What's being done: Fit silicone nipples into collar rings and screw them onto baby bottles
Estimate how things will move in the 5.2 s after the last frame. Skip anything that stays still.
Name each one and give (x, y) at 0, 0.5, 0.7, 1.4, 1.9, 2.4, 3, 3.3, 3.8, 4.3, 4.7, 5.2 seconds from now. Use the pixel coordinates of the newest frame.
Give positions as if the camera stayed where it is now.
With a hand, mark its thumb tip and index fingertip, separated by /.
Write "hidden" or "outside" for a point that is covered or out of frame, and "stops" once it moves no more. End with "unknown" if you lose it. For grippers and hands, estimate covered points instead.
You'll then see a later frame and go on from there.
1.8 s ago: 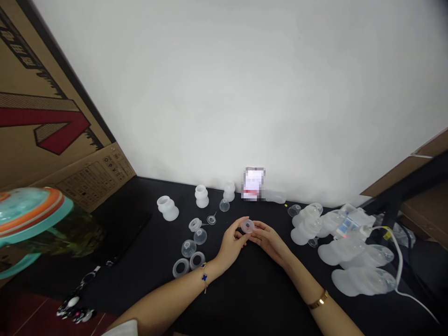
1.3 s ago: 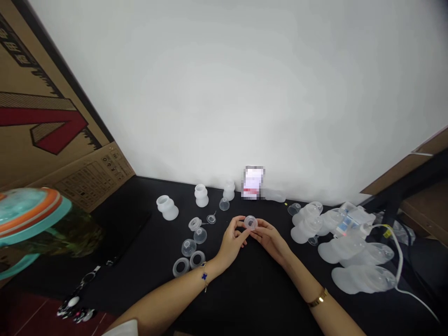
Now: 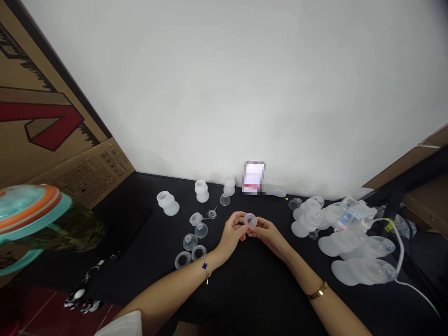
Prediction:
left hand: (249, 225)/(247, 218) (252, 226)/(249, 220) (253, 225)/(251, 223) (254, 227)/(252, 226) (254, 228)/(253, 227) (255, 230)/(253, 229) (255, 233)/(253, 230) (255, 227)/(253, 225) (252, 224)/(251, 225) (253, 227)/(252, 227) (253, 228)/(252, 229) (252, 223)/(251, 222)

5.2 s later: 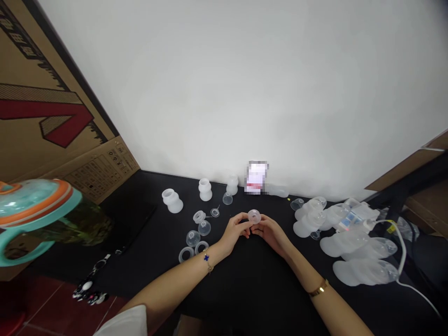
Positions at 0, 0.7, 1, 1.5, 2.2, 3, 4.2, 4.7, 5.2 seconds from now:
left hand: (255, 222)/(254, 221) (251, 225)/(255, 215) (250, 224)/(253, 212) (254, 220)/(254, 217) (250, 217)/(251, 212) (250, 216)/(251, 215) stops

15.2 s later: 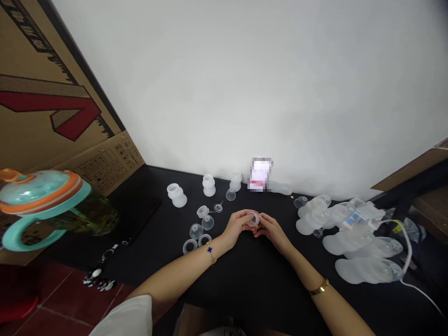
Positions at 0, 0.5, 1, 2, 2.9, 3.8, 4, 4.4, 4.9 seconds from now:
right hand: (257, 215)/(254, 221) (256, 216)/(254, 222) (257, 215)/(254, 222) (257, 215)/(253, 221) (254, 222)/(250, 213) (254, 225)/(257, 227) (254, 225)/(255, 225) (251, 228)/(249, 219) (252, 229)/(250, 223)

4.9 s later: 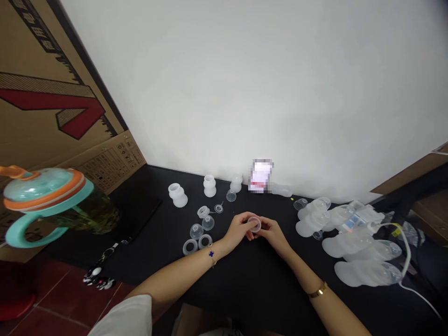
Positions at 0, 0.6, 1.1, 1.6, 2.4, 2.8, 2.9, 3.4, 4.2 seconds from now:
left hand: (260, 221)/(260, 220) (258, 221)/(260, 219) (257, 220)/(256, 213) (256, 221)/(254, 218) (254, 218)/(253, 211) (251, 221)/(257, 212) (250, 221)/(258, 212) (248, 213)/(252, 202) (217, 190)/(213, 180)
right hand: (252, 230)/(250, 224) (251, 229)/(250, 223) (256, 220)/(255, 212) (258, 217)/(256, 211) (259, 217)/(254, 216) (258, 218)/(256, 217) (259, 217)/(256, 217) stops

